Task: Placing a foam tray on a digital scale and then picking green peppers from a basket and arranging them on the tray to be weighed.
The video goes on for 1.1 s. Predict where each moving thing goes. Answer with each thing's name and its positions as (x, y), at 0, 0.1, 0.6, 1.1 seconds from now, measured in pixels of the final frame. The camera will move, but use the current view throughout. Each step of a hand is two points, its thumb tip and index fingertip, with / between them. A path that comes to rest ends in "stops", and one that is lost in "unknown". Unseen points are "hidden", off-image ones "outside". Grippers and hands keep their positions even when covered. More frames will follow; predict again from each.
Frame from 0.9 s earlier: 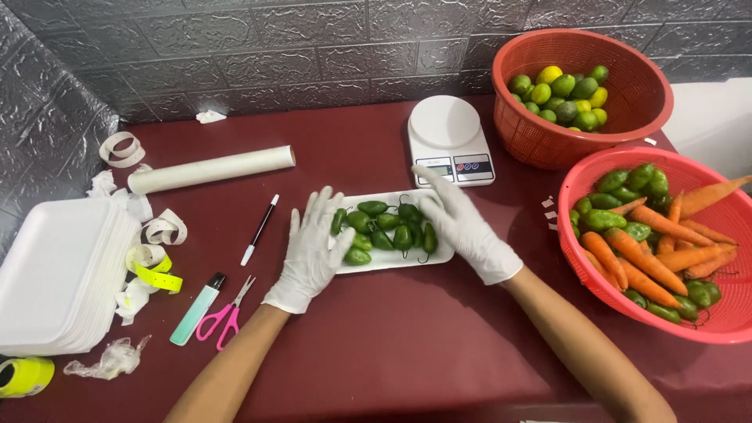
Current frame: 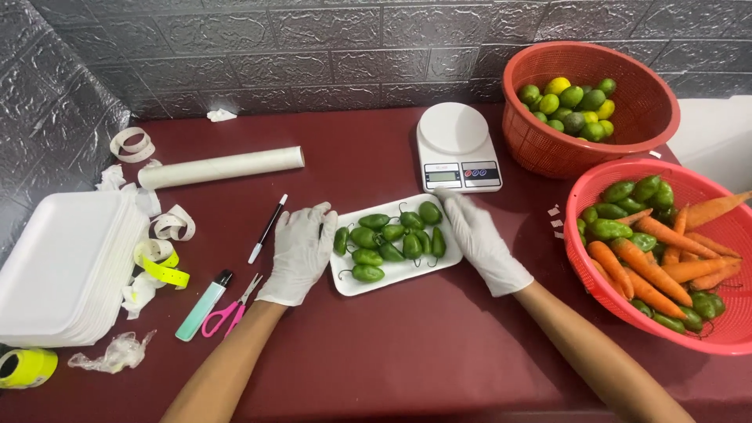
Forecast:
white foam tray with green peppers: (394, 243) (393, 245) (395, 251) (410, 276)
left hand: (334, 218)/(328, 204) (339, 223)/(336, 198) (354, 231)/(343, 247) (381, 265)/(355, 286)
right hand: (440, 198)/(434, 189) (452, 202)/(454, 173) (449, 183)/(447, 159) (444, 193)/(445, 174)

